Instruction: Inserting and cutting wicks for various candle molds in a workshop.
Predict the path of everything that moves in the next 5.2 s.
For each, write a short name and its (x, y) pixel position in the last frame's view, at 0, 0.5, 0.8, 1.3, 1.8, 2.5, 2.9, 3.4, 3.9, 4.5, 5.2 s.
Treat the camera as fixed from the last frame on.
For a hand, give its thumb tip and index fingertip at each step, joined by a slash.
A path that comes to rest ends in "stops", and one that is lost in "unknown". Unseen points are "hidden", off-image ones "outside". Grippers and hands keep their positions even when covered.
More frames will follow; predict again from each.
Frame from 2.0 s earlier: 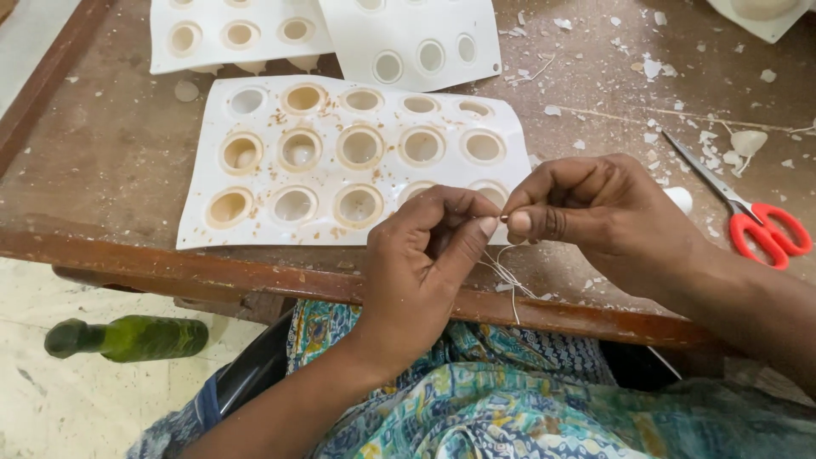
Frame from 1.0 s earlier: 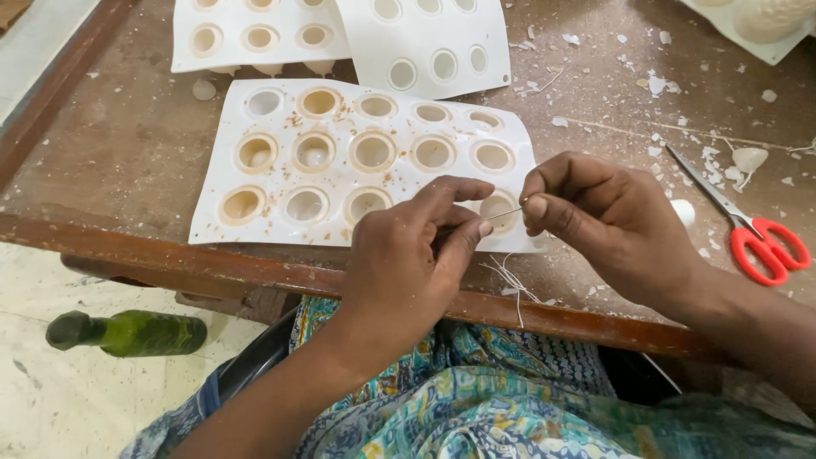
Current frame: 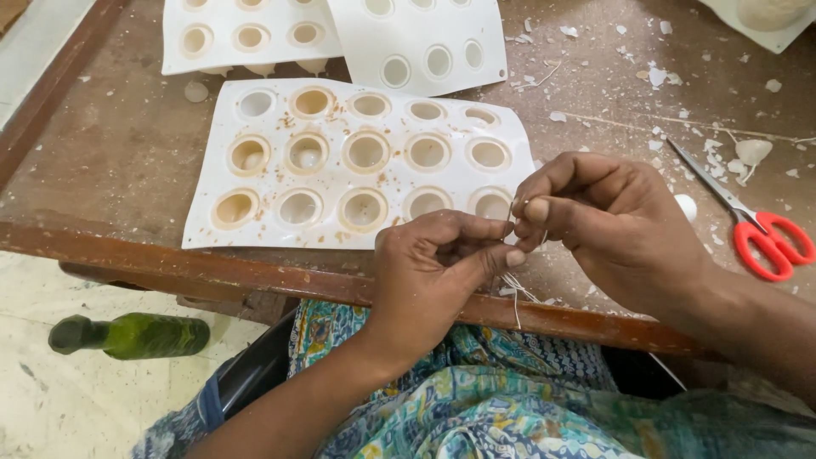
stained white silicone mold: (365, 156) (365, 156) (365, 156) (365, 156) (365, 156) (365, 156) (365, 156) (365, 156) (365, 156) (374, 127) (359, 87)
long metal needle: (509, 229) (510, 235) (510, 235) (511, 233) (511, 232) (513, 243) (514, 239) (510, 239) (535, 186) (504, 155) (487, 163)
short white wick: (543, 238) (542, 243) (542, 244) (543, 241) (541, 242) (521, 230) (538, 236) (530, 222) (589, 142) (547, 143) (529, 157)
left hand: (512, 252)/(508, 231) (515, 257)/(505, 237) (514, 256)/(504, 238) (514, 255)/(506, 237) (512, 256)/(506, 237) (502, 268)/(515, 248) (499, 270)/(497, 254) (501, 270)/(493, 252) (504, 274)/(486, 218) (456, 222)/(470, 187) (459, 200)/(457, 181)
right hand: (545, 210)/(528, 211) (537, 220)/(525, 219) (536, 219)/(524, 219) (539, 218)/(527, 219) (537, 219)/(523, 218) (531, 223)/(517, 217) (545, 199)/(521, 206) (545, 201)/(528, 206) (585, 155)/(575, 159) (557, 125)/(558, 126) (535, 147)/(542, 127)

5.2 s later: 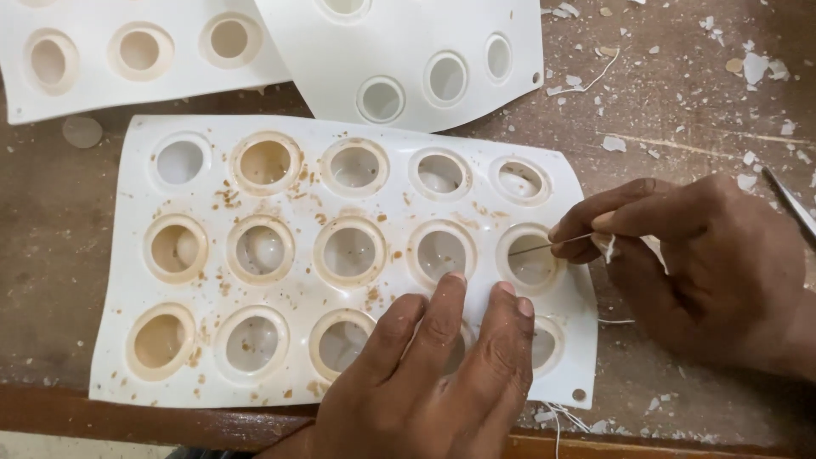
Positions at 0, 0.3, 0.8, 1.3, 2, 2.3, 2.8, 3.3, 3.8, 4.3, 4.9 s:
stained white silicone mold: (349, 255) (367, 304) (370, 292) (361, 300) (365, 303) (366, 288) (351, 182) (344, 174) stops
long metal needle: (542, 246) (553, 239) (629, 145) (631, 145) (635, 144) (647, 130) hidden hidden hidden hidden hidden
short white wick: (608, 246) (604, 198) hidden hidden hidden hidden hidden hidden hidden hidden hidden
left hand: (512, 344)/(509, 313) (525, 350)/(537, 301) (580, 255)/(595, 211) (581, 269)/(580, 235) (567, 266)/(568, 244) (573, 234)/(579, 215) (606, 104)/(593, 83) (590, 101)/(581, 71) (608, 101)/(577, 97) (621, 113)/(586, 111) (618, 110)/(576, 109)
right hand: (618, 230)/(634, 206) (613, 193)/(613, 194) (620, 173)/(615, 157) (627, 166)/(611, 168) (635, 144)/(623, 156) (635, 154)/(617, 154) (640, 131)/(627, 127) (657, 127)/(646, 127) (660, 124)/(647, 125) (654, 121)/(639, 121) (664, 110)/(635, 96)

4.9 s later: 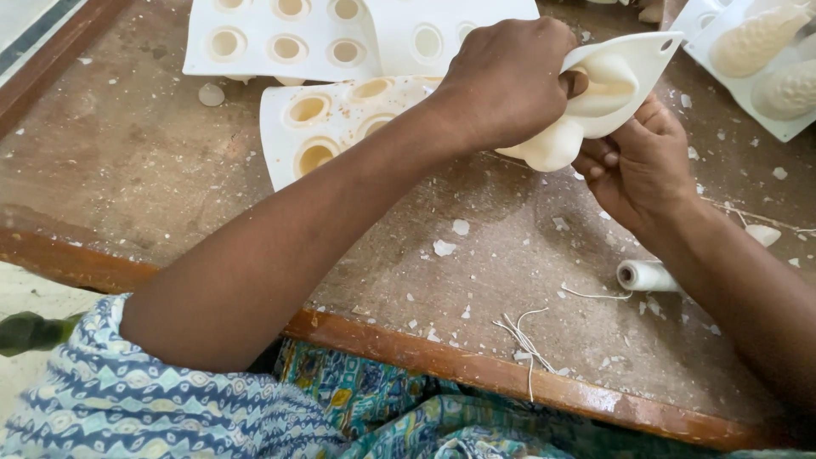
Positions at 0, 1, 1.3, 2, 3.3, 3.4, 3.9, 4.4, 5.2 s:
stained white silicone mold: (398, 102) (396, 102) (476, 101) (479, 78) (474, 86) (472, 86) (471, 86) (465, 85) (407, 150)
left hand: (578, 79)/(553, 83) (582, 85)/(556, 81) (580, 23)/(557, 10) (574, 10)/(546, 3) (564, 14)/(538, 9) (559, 13)/(535, 14) (556, 6)/(531, 19) (548, 12)/(528, 22) (483, 245)/(483, 228)
right hand: (606, 93)/(589, 85) (611, 92)/(617, 68) (601, 56)/(585, 44) (585, 42)/(582, 41) (589, 43)/(582, 40) (627, 6)/(627, 3) (573, 88)/(591, 85) outside (564, 151)/(560, 139)

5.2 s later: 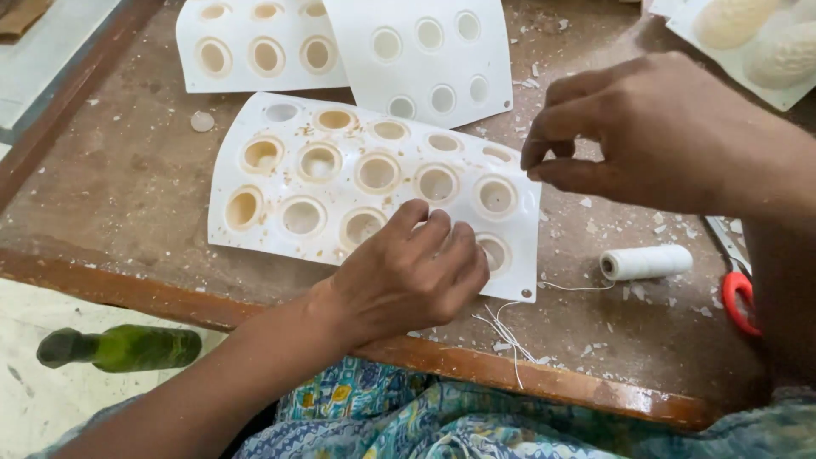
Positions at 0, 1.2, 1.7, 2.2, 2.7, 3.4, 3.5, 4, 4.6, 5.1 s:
stained white silicone mold: (379, 179) (367, 185) (368, 187) (369, 185) (372, 183) (383, 150) (352, 145) (384, 179) stops
long metal needle: hidden hidden hidden hidden hidden hidden hidden (508, 267) (490, 257) (494, 266)
short white wick: hidden (490, 196) (484, 212) (504, 191) hidden hidden hidden hidden hidden hidden
left hand: (463, 269)/(462, 253) (447, 284)/(439, 263) (446, 278)/(444, 258) (447, 277)/(448, 256) (456, 268)/(460, 248) (449, 109)/(457, 90) (468, 178)/(459, 132) (454, 289)/(454, 255) (464, 291)/(477, 267) (466, 299)/(479, 277)
right hand: (540, 168)/(535, 153) (494, 220)/(501, 200) (488, 218)/(506, 210) (506, 218)/(518, 188) (534, 196)/(527, 199) (542, 100)/(518, 93) (558, 75)/(534, 61) (584, 221)/(571, 211) (582, 189)/(570, 174) (536, 251)/(521, 230)

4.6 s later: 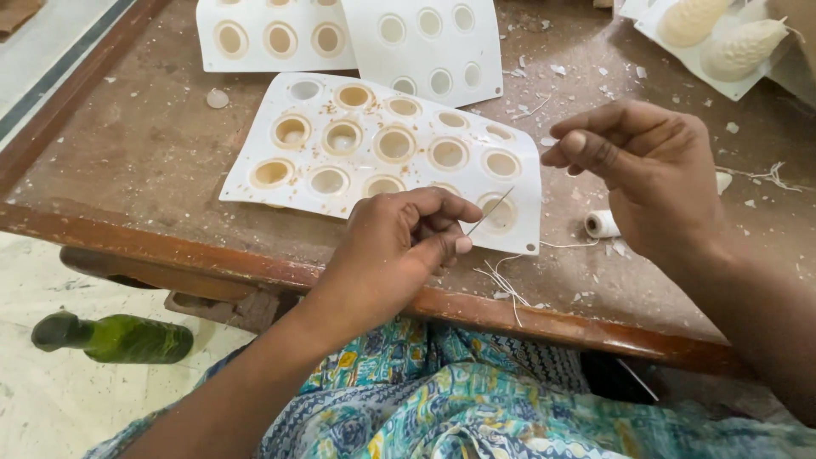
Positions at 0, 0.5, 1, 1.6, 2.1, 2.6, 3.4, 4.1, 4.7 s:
long metal needle: (490, 212) (492, 221) (489, 218) (458, 224) (423, 173) (461, 197) (472, 235) (461, 216) hidden
bunch of cut white wicks: (505, 283) (505, 283) (505, 283) (505, 283) (505, 283) (505, 283) (493, 286) (486, 282) (500, 300)
short white wick: hidden hidden hidden hidden hidden hidden (510, 255) (527, 230) (525, 284)
left hand: (466, 243)/(477, 222) (468, 248)/(479, 231) (462, 241)/(468, 225) (468, 217)/(464, 191) (438, 195)/(442, 179) (465, 221)/(474, 208) (495, 259)/(488, 246) (474, 255)/(471, 251) (509, 270)/(511, 261)
right hand: (569, 151)/(559, 139) (530, 208)/(517, 190) (529, 215)/(514, 199) (506, 241)/(501, 238) (544, 204)/(541, 197) (542, 277)/(530, 256) (543, 261)/(528, 242) (576, 231)/(560, 206) (518, 253)/(526, 261)

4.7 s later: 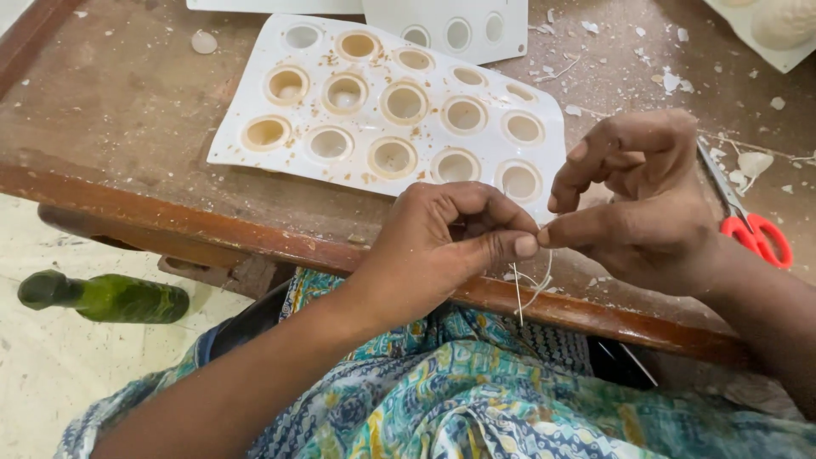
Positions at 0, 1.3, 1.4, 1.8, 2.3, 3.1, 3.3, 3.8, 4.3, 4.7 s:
long metal needle: hidden (460, 218) (461, 217) (462, 213) (463, 209) (506, 207) (533, 224) (531, 217) (521, 195) (521, 191)
bunch of cut white wicks: (520, 280) (484, 272) (491, 267) (525, 274) stops
short white wick: (547, 265) (499, 261) (504, 254) (508, 247) (536, 252) (532, 253) (542, 259) (566, 275) (535, 250) (576, 265)
left hand: (532, 249)/(534, 239) (496, 211)/(487, 209) (495, 235)/(482, 227) (482, 266)/(470, 261) (451, 248)/(446, 252) (513, 255)/(511, 244) (524, 263)/(528, 248) (519, 257)/(529, 243) (534, 244)/(529, 233) (532, 240)/(528, 226)
right hand: (541, 232)/(550, 240) (522, 267)/(525, 244) (527, 256)/(533, 236) (530, 249)/(535, 229) (579, 272)/(562, 252) (544, 275)/(529, 219) (547, 276)/(517, 217) (545, 255)/(530, 256) (549, 238)/(526, 242) (562, 227)/(541, 227)

